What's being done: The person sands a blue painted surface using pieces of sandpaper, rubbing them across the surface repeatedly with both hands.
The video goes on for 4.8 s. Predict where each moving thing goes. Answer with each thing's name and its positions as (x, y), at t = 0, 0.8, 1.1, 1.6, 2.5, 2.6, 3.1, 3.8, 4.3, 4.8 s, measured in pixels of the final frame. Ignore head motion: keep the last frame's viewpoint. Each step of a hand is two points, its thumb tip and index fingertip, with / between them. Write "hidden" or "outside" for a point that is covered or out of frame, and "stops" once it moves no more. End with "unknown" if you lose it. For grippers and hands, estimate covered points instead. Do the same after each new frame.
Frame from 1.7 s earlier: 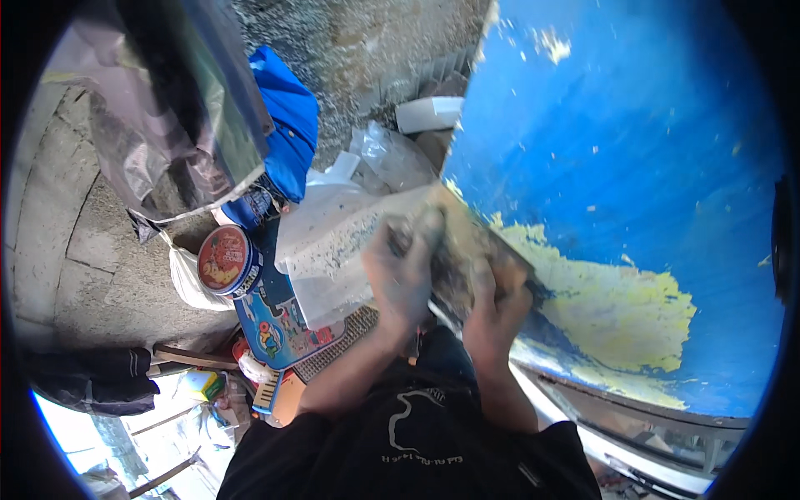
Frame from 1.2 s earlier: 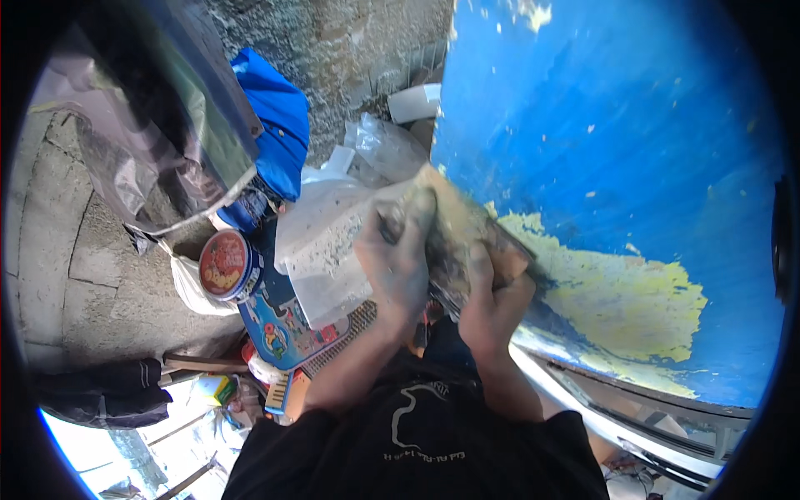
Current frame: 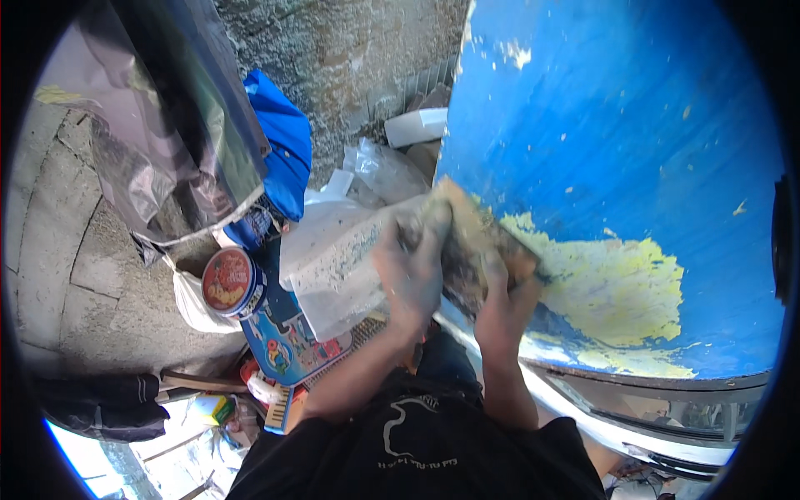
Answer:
rusty rectangular metal scraper: (472, 247) (449, 213) (443, 217) (436, 221) (433, 255) (443, 258) (433, 245) (452, 269) (454, 245) (457, 248)
left hand: (440, 206)/(434, 221) (422, 189)/(417, 199) (410, 198)/(409, 211) (405, 200)/(403, 208) (408, 220)/(404, 226) (415, 223)/(410, 231) (408, 188)/(408, 200) (434, 262)/(421, 243) (428, 229)/(409, 223) (419, 246)/(410, 229)
right hand: (488, 249)/(481, 245) (473, 232)/(477, 228) (462, 241)/(465, 236) (455, 233)/(458, 226) (453, 251)/(449, 258) (459, 253)/(458, 252) (454, 228)/(452, 215) (450, 296)/(451, 280) (466, 326)/(466, 301) (469, 336)/(473, 288)

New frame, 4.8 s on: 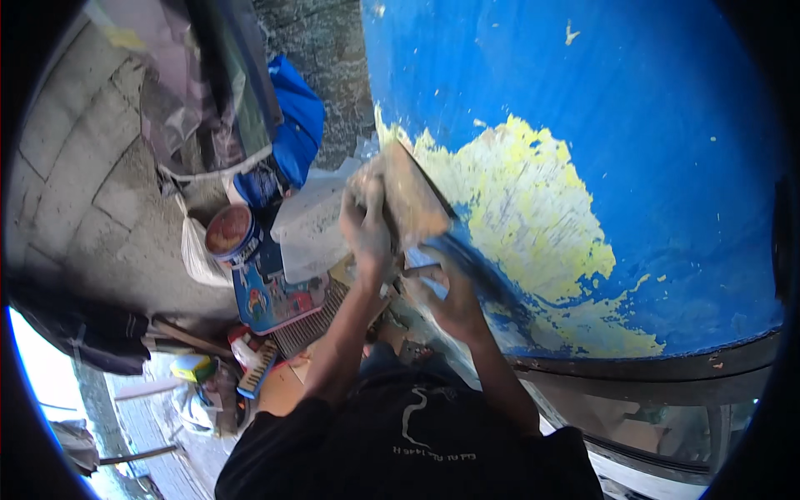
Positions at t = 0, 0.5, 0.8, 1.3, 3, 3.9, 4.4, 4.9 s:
rusty rectangular metal scraper: (405, 196) (423, 231) (425, 240) (448, 210) (475, 173) (470, 198) (465, 196) (454, 201)
left hand: (369, 186)/(368, 177) (386, 207)/(376, 202) (373, 210)/(380, 205) (435, 192)/(431, 184) (474, 182)/(447, 139) (469, 209)/(460, 162) (465, 204)/(457, 161) (458, 206)/(447, 161)
right hand: (411, 284)/(424, 244) (445, 251)/(446, 245) (452, 303)/(471, 272) (489, 243)/(503, 213) (503, 220)/(500, 178) (498, 227)/(499, 208) (489, 218)/(485, 210) (485, 223)/(483, 208)

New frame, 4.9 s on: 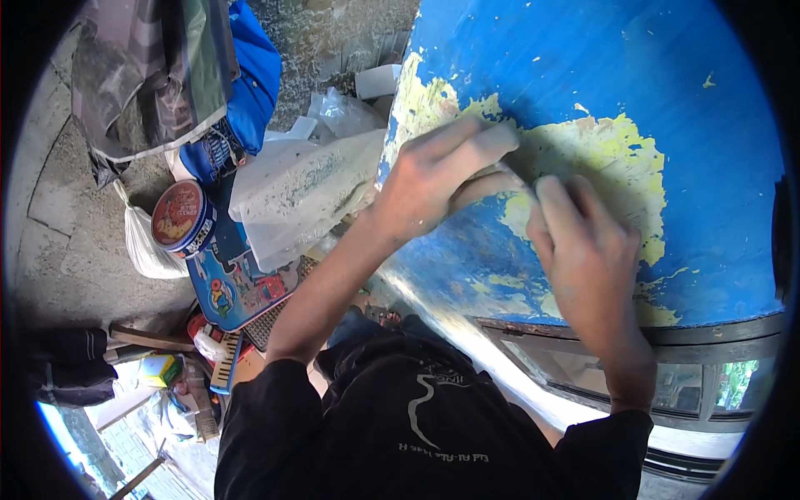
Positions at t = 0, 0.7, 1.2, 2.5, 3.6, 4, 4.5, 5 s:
rusty rectangular metal scraper: (512, 176) (502, 176) (501, 191) (518, 185) (487, 202) (507, 192) (514, 190) (502, 195)
left hand: (511, 181)/(513, 130) (499, 185)/(507, 138) (490, 193)/(500, 155) (500, 196)/(500, 158) (488, 207)/(487, 161) (487, 208)/(488, 166) (495, 208)/(500, 163) (492, 206)/(490, 166)
right hand: (545, 203)/(550, 188) (530, 204)/(534, 191) (538, 222)/(535, 210) (532, 215)/(537, 206) (519, 211)/(527, 207) (524, 218)/(526, 218) stops

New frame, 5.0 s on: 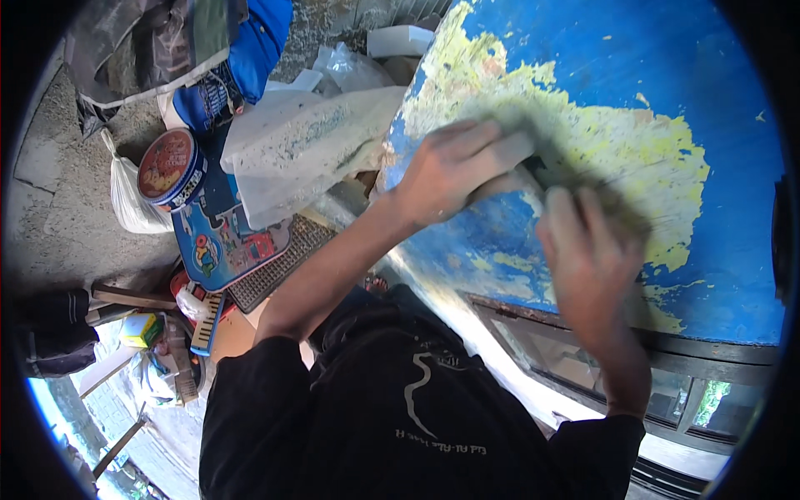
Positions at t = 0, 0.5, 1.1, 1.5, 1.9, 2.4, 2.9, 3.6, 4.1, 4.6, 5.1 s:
rusty rectangular metal scraper: (532, 179) (508, 205) (516, 243) (506, 241) (513, 249) (517, 251) (512, 236) (499, 201) (509, 211) (517, 226) (507, 227)
left hand: (518, 188)/(525, 146) (500, 220)/(497, 169) (496, 226)/(483, 208) (488, 215)/(485, 220) (495, 221)/(501, 226) (514, 224)/(502, 218) (494, 215)/(493, 208) (514, 222)/(512, 204) (516, 219)/(508, 194) (491, 203)/(525, 208) (499, 217)/(501, 206)
right hand: (558, 208)/(561, 205) (526, 238)/(535, 237) (507, 251)/(517, 233) (511, 242)/(516, 219) (512, 240)/(513, 227) (507, 243)/(505, 220) (509, 229)/(504, 218) (490, 220)/(493, 218) (505, 229)/(506, 208) (508, 235)/(508, 201) (506, 232)/(505, 201)

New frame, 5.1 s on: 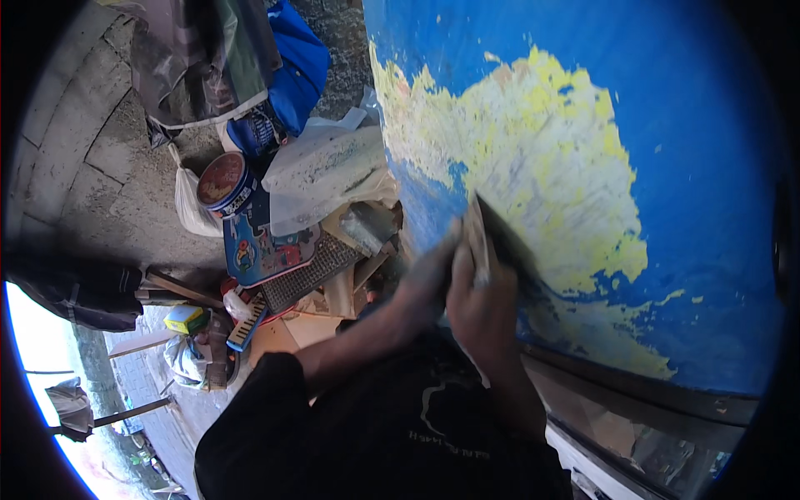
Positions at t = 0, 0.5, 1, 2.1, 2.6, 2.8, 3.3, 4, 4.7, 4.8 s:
rusty rectangular metal scraper: (478, 240) (470, 247) (471, 244) (474, 253) (478, 235) (480, 252) (484, 246) (485, 245) (447, 204) (456, 238)
left hand: (466, 229)/(484, 222) (441, 230)/(478, 234) (454, 225)/(480, 231) (455, 225)/(476, 229) (453, 216)/(477, 224) (457, 215)/(481, 223) (453, 197)/(480, 204) (453, 203)/(475, 215) (415, 181)/(446, 188) (434, 218)/(452, 220)
right hand: (466, 242)/(472, 212) (457, 254)/(458, 232) (463, 248)/(469, 221) (464, 247)/(466, 230) (465, 241)/(467, 225) (470, 245)/(472, 220) (466, 222)/(470, 209) (462, 232)/(467, 215) (430, 215)/(437, 201) (446, 241)/(449, 234)

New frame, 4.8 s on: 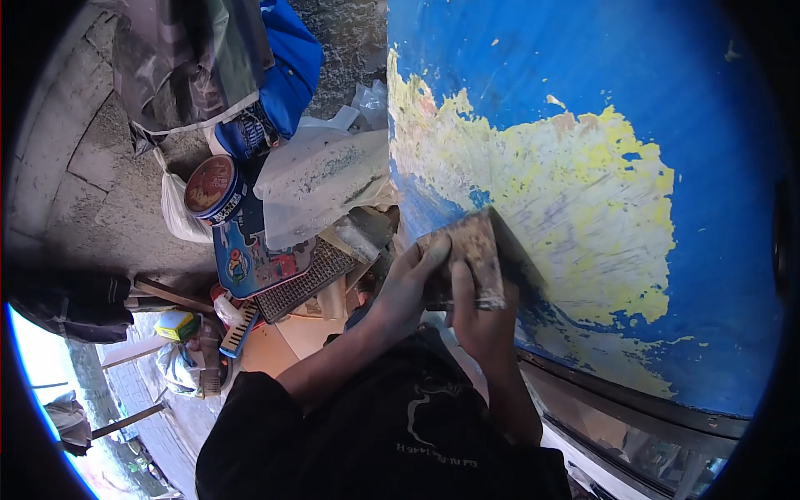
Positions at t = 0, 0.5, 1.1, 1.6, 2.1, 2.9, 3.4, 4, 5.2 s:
rusty rectangular metal scraper: (462, 259) (446, 274) (460, 247) (477, 260) (481, 255) (491, 257) (498, 257) (489, 231) (493, 251)
left hand: (439, 237)/(456, 237) (416, 251)/(415, 234) (394, 244)/(402, 225) (451, 269)/(440, 222) (476, 275)/(468, 240) (475, 267)/(471, 231) (484, 269)/(482, 234) (483, 263)/(478, 223) (481, 272)/(479, 228)
right hand: (455, 266)/(457, 256) (453, 303)/(447, 298) (458, 284)/(454, 289) (455, 269)/(465, 247) (471, 258)/(481, 244) (460, 267)/(480, 239) (476, 270)/(479, 250) (476, 253)/(480, 237) (475, 263)/(479, 244)

